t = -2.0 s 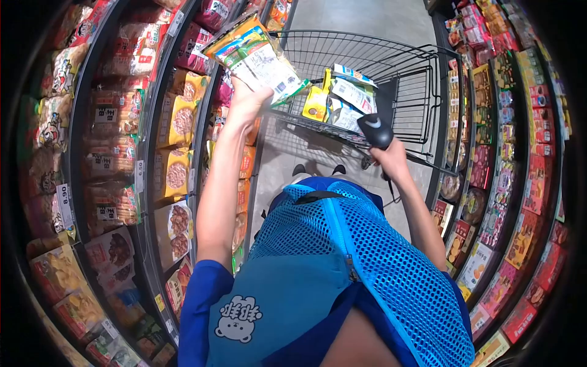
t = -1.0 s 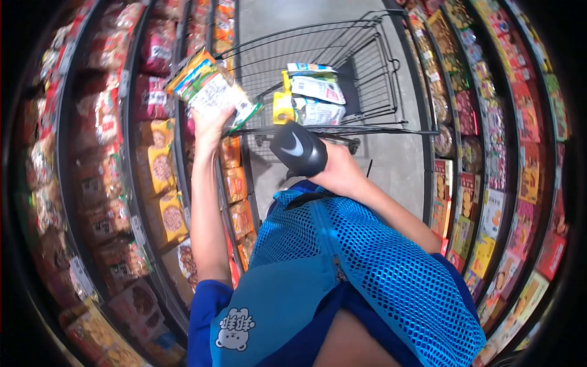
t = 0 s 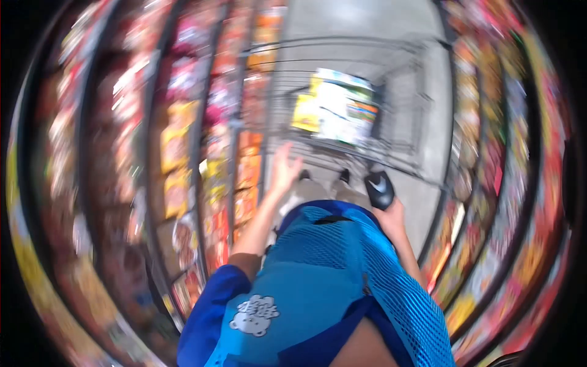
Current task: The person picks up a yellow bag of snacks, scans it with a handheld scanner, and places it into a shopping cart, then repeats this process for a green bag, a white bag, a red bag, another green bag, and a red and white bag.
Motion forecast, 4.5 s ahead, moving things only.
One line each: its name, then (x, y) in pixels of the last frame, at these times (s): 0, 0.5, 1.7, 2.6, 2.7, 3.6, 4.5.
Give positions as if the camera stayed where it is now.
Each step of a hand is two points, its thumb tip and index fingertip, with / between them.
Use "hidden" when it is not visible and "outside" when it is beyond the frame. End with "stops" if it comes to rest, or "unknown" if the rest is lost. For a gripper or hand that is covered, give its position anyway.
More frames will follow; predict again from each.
black handheld barcode scanner: (379, 190) (324, 171) (195, 140) (223, 130) (224, 131) (215, 134) (236, 123)
yellow-green rice cracker bag: (115, 191) (115, 191) (175, 174) (183, 133) (186, 131) (200, 128) (198, 123)
left hand: (299, 158)/(290, 144) (134, 237)/(130, 242) (177, 200)/(193, 174) (188, 162)/(185, 138) (193, 159)/(189, 136) (209, 153)/(208, 125) (227, 152)/(212, 129)
right hand: (375, 208)/(380, 194) (326, 190)/(327, 177) (190, 168)/(192, 141) (215, 157)/(215, 138) (217, 157)/(218, 138) (210, 156)/(216, 134) (229, 141)/(239, 121)

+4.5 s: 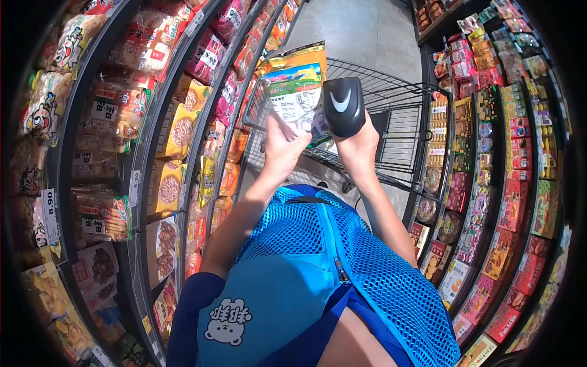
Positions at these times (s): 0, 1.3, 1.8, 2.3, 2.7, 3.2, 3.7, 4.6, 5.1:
black handheld barcode scanner: (343, 107) (369, 96) (337, 148) (345, 139) (377, 197) (390, 230) (358, 190) (344, 185) (382, 147)
yellow-green rice cracker bag: (295, 95) (290, 81) (273, 72) (264, 70) (321, 105) (361, 143) (369, 143) stops
yellow-green rice cracker bag: (119, 108) (119, 108) (119, 108) (119, 108) (119, 108) (119, 108) (119, 108) (115, 125) (310, 125)
left hand: (308, 134)/(292, 108) (300, 121)/(289, 92) (281, 110)/(264, 81) (271, 111)/(253, 81) (324, 122)/(311, 108) (361, 155)/(347, 138) (226, 148)/(213, 141) (103, 144)/(109, 135) (288, 149)/(288, 126)
right hand: (331, 121)/(343, 107) (354, 114)/(364, 103) (335, 168)/(335, 166) (342, 170)/(340, 158) (373, 212)/(380, 201) (384, 239)/(389, 236) (359, 205)/(360, 195) (344, 200)/(348, 186) (363, 164)/(366, 146)

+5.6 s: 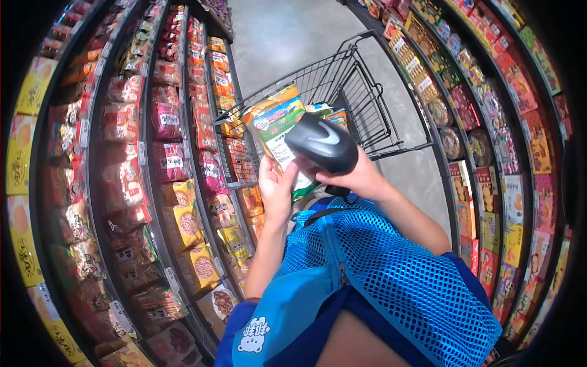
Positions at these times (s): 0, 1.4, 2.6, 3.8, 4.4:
black handheld barcode scanner: (322, 145) (365, 99) (304, 147) (398, 178) (366, 170)
black wire shopping cart: (326, 106) (326, 106) (326, 106) (326, 106) (312, 125)
yellow-green rice cracker bag: (283, 136) (328, 111) (234, 128) (343, 124) (243, 51)
left hand: (290, 162)/(282, 144) (348, 144)/(318, 113) (263, 153)/(220, 143) (347, 152)/(334, 135) (312, 178)/(301, 171)
right hand: (318, 180)/(312, 146) (364, 122)/(363, 106) (318, 170)/(312, 161) (401, 192)/(402, 181) (370, 182)/(365, 165)

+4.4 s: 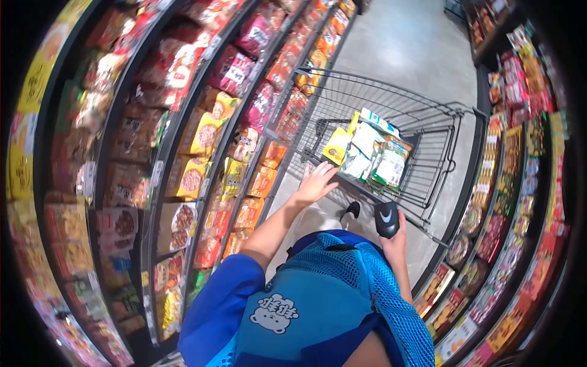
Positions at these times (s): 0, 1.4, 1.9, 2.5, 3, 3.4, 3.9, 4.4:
black handheld barcode scanner: (386, 219) (420, 110) (421, 95) (419, 91) (398, 65) (384, 28) (378, 33) (378, 36)
black wire shopping cart: (378, 147) (390, 72) (385, 65) (398, 66) stops
red and white rice cracker bag: (170, 66) (170, 66) (170, 66) (186, 59) (286, 50) (344, 60) (349, 57) (333, 35)
left hand: (340, 186)/(336, 172) (368, 100)/(366, 88) (231, 56)/(225, 50) (168, 65)/(172, 72) (273, 65)/(270, 64) (311, 51)/(324, 52) (322, 37)/(334, 38) (328, 37)/(326, 32)
right hand: (380, 231)/(389, 215) (415, 123)/(418, 121) (417, 107)/(419, 103) (415, 103)/(416, 98) (395, 78)/(394, 72) (379, 42)/(374, 31) (367, 46)/(369, 37) (370, 48)/(374, 41)

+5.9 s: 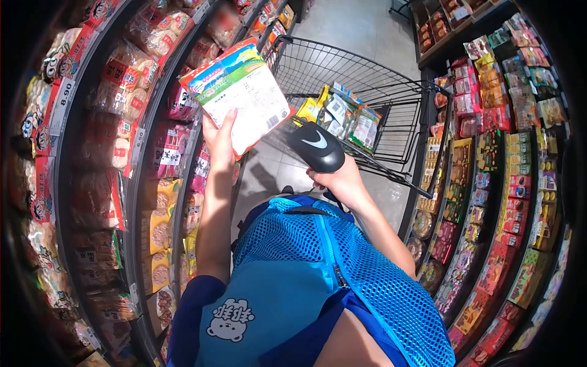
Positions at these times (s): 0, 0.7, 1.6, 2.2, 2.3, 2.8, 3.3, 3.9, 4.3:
black handheld barcode scanner: (316, 148) (364, 179) (402, 170) (372, 138) (360, 133) (320, 120) (319, 108) (297, 66) (300, 70)
red and white rice cracker bag: (238, 98) (294, 97) (368, 87) stops
red and white rice cracker bag: (126, 81) (126, 81) (126, 81) (126, 81) (126, 81) (122, 86) (175, 94) (260, 94) (253, 87)
left hand: (233, 110)/(221, 97) (293, 104)/(282, 91) (372, 73)/(378, 63) (285, 109)/(281, 99) (235, 97)/(228, 88) (113, 102)/(116, 110) (160, 113)/(158, 105) (249, 108)/(244, 90) (264, 107)/(272, 90)
right hand: (311, 175)/(314, 165) (354, 197)/(358, 188) (397, 178)/(399, 174) (369, 149)/(370, 146) (360, 145)/(360, 142) (322, 136)/(321, 126) (316, 124)/(318, 114) (277, 84)/(292, 64) (290, 86)/(304, 62)

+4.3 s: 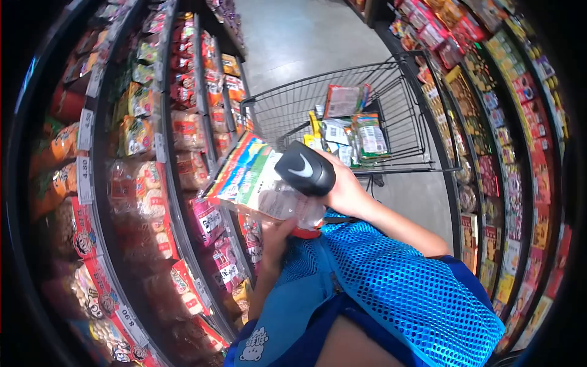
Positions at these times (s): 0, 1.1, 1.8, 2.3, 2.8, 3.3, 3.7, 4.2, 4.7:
black handheld barcode scanner: (305, 170) (433, 158) (430, 165) (436, 188) (434, 184) (386, 184) (372, 186) (372, 186) (396, 177)
red and white rice cracker bag: (264, 185) (299, 111) (294, 112) (329, 132) (344, 107) stops
red and white rice cracker bag: (138, 188) (138, 188) (138, 188) (138, 188) (138, 188) (138, 188) (137, 192) (147, 208) (253, 195)
left hand: (296, 219)/(289, 193) (339, 141)/(324, 127) (346, 147)/(331, 135) (348, 137)/(344, 121) (376, 123)/(371, 103) (240, 251)/(225, 251) (150, 203)/(148, 222) (140, 226)/(151, 225) (260, 229)/(253, 213)
right hand: (307, 191)/(303, 159) (433, 174)/(432, 166) (434, 189)/(430, 180) (438, 203)/(437, 187) (435, 198)/(434, 190) (395, 198)/(389, 187) (378, 202)/(374, 189) (379, 201)/(377, 185) (396, 193)/(395, 174)

